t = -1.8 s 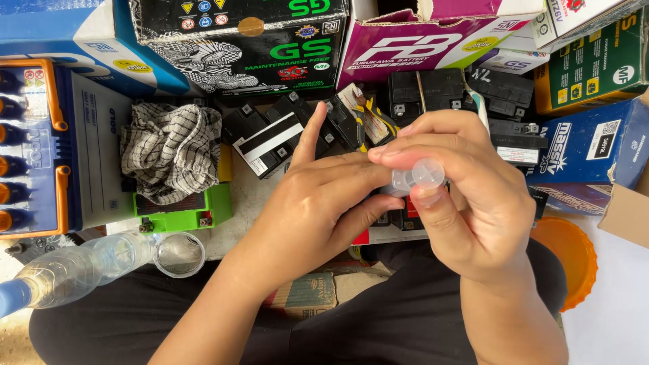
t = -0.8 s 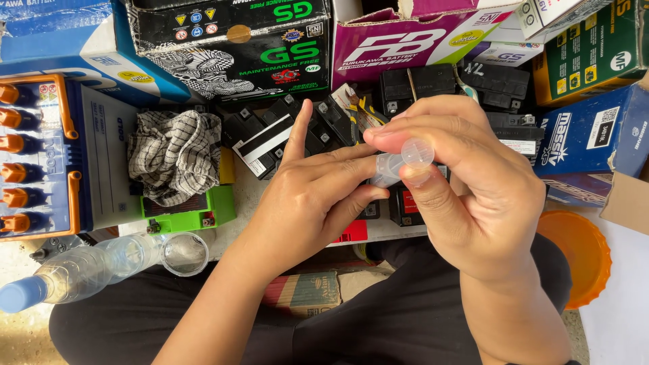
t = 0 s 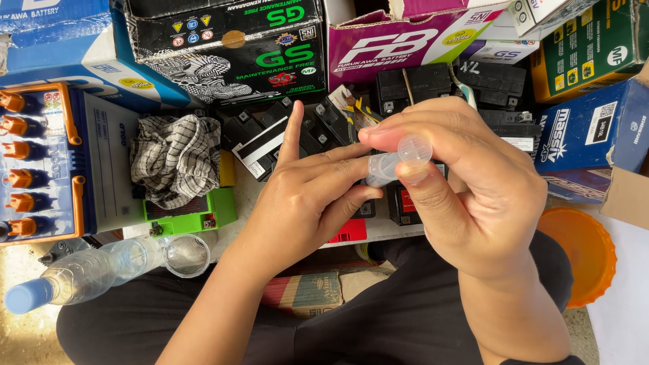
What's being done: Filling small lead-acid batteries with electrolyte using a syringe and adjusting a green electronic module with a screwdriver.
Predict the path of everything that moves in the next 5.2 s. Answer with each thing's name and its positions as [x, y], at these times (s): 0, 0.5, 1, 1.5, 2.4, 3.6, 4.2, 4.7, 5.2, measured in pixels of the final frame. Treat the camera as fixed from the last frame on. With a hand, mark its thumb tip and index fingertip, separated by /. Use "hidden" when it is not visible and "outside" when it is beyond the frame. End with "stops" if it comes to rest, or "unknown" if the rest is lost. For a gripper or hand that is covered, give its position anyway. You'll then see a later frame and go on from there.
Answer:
clear plastic syringe: [391, 163] [391, 161] [395, 160] [397, 163] [404, 159] [588, 240] [622, 326] [647, 330] outside
left hand: [376, 196]/[379, 167] [374, 194]/[379, 168] [375, 195]/[378, 170] [375, 195]/[376, 173] [375, 193]/[375, 178] [291, 220]/[295, 205] [237, 184]/[239, 171] unknown
right hand: [391, 164]/[381, 143] [395, 158]/[385, 137] [408, 149]/[387, 126] [411, 152]/[398, 127] [440, 138]/[402, 100] [537, 261]/[551, 197] [605, 326]/[602, 316] [623, 326]/[637, 312] [627, 312]/outside

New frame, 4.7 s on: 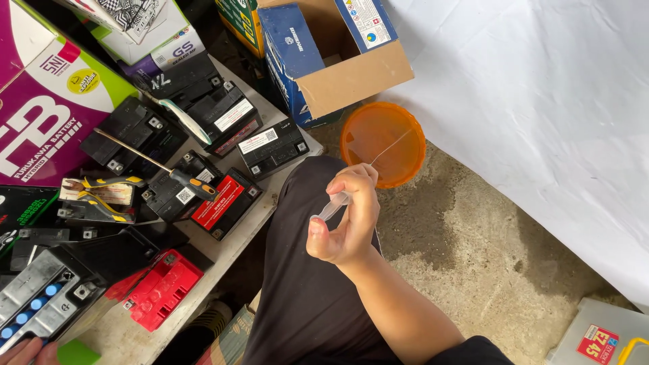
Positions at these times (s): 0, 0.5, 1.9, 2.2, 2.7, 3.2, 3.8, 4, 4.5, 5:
clear plastic syringe: [338, 202] [340, 193] [252, 179] [250, 175] [250, 172] [250, 171] [240, 172] stops
small blue cell cap: hidden [45, 339] [81, 285] [90, 277] [94, 277] hidden hidden hidden hidden [100, 278]
right hand: [312, 219]/[330, 192] [325, 198]/[332, 188] [235, 184]/[229, 172] [228, 182]/[226, 168] [231, 178]/[224, 166] [231, 178]/[225, 165] [224, 185]/[211, 166] stops

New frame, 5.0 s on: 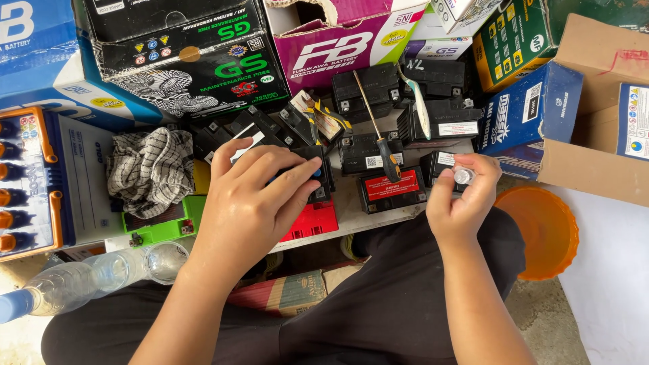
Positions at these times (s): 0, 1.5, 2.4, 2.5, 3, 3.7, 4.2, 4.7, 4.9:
clear plastic syringe: [462, 175] [352, 161] stops
black battery cover strip with white text: [238, 144] [238, 144] [238, 144] [238, 144] [244, 139] [235, 145] [247, 176] [298, 175] [300, 164]
left hand: [313, 182]/[317, 167] [216, 220]/[206, 194] [225, 236]/[209, 209] [215, 221]/[204, 192] [249, 181]/[223, 145] [189, 181]/[175, 153] [154, 215]/[125, 175] [222, 197]/[223, 147] [226, 189]/[213, 131]
right hand: [450, 175]/[459, 158] [353, 196]/[341, 191] [349, 197]/[343, 192] [356, 196]/[350, 188] [377, 192]/[365, 181] [376, 191]/[366, 185] [330, 217]/[344, 179] [315, 189]/[316, 163] [317, 176]/[317, 153]

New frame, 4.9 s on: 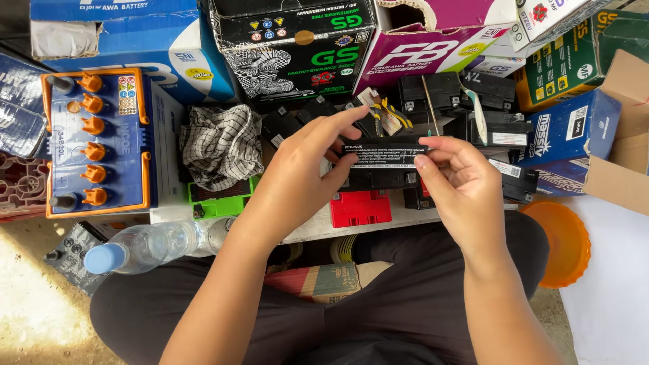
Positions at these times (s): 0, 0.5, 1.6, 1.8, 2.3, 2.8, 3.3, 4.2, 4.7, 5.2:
left hand: [350, 165]/[366, 110] [344, 163]/[349, 99] [345, 158]/[334, 114] [349, 155]/[341, 114] [349, 156]/[345, 118] [349, 156]/[347, 117] [348, 156]/[346, 118] [348, 160]/[349, 133] [349, 161]/[350, 136] [342, 149]/[350, 137]
right hand: [419, 164]/[421, 144] [409, 159]/[413, 142] [406, 153]/[400, 131] [399, 150]/[400, 125] [397, 149]/[402, 121] [397, 150]/[402, 121] [398, 150]/[403, 122] [399, 147]/[397, 124] [390, 145]/[391, 123] [383, 145]/[387, 125]

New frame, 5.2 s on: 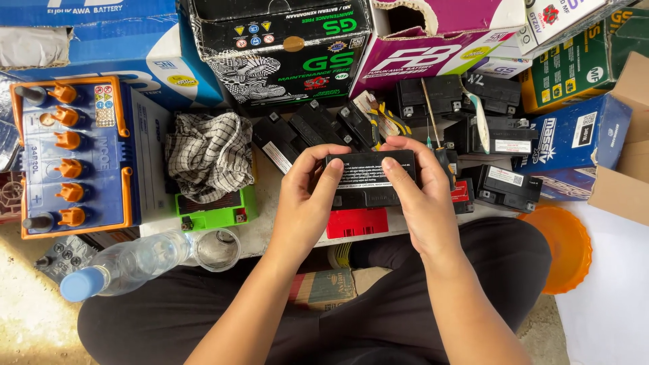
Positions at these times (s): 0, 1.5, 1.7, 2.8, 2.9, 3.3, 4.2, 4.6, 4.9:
left hand: [337, 166]/[346, 153] [340, 168]/[349, 155] [340, 169]/[348, 155] [359, 162]/[347, 152] [356, 163]/[345, 151] [339, 164]/[333, 136] [332, 174]/[335, 144] [331, 175]/[338, 152] [332, 174]/[340, 151]
right hand: [381, 162]/[385, 140] [398, 151]/[387, 135] [391, 154]/[384, 137] [388, 152]/[384, 140] [388, 152]/[385, 139] [390, 152]/[384, 138] [400, 164]/[387, 135] [407, 158]/[386, 138] [399, 174]/[395, 138]

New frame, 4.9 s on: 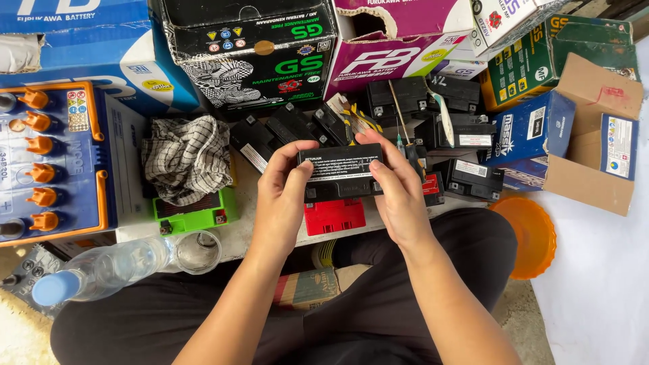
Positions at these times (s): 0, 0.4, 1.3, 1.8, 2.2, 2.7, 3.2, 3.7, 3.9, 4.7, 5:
small black battery with blue cell caps: [342, 172] [342, 172] [339, 176] [335, 179] [328, 183] [274, 204] [238, 223] [233, 215] [237, 212] [196, 221] [196, 221]
black battery cover strip with white text: [342, 164] [341, 163] [336, 167] [329, 172] [320, 178] [260, 202] [221, 224] [215, 216] [220, 212] [167, 223] [167, 223]
left hand: [306, 167]/[314, 145] [306, 167]/[312, 141] [315, 181]/[312, 144] [316, 179]/[303, 140] [327, 209]/[307, 142] [266, 238]/[244, 155] [247, 253]/[227, 182] [246, 239]/[234, 184] [246, 235]/[236, 184] [240, 226]/[226, 195] [237, 247]/[238, 223]
right hand: [371, 163]/[365, 130] [372, 158]/[365, 130] [377, 168]/[379, 127] [364, 176]/[352, 163] [353, 203]/[336, 172] [313, 227]/[292, 194] [280, 230]/[259, 211] [275, 223]/[261, 198] [279, 221]/[263, 198] [269, 195]/[233, 159] [171, 186]/[143, 137]

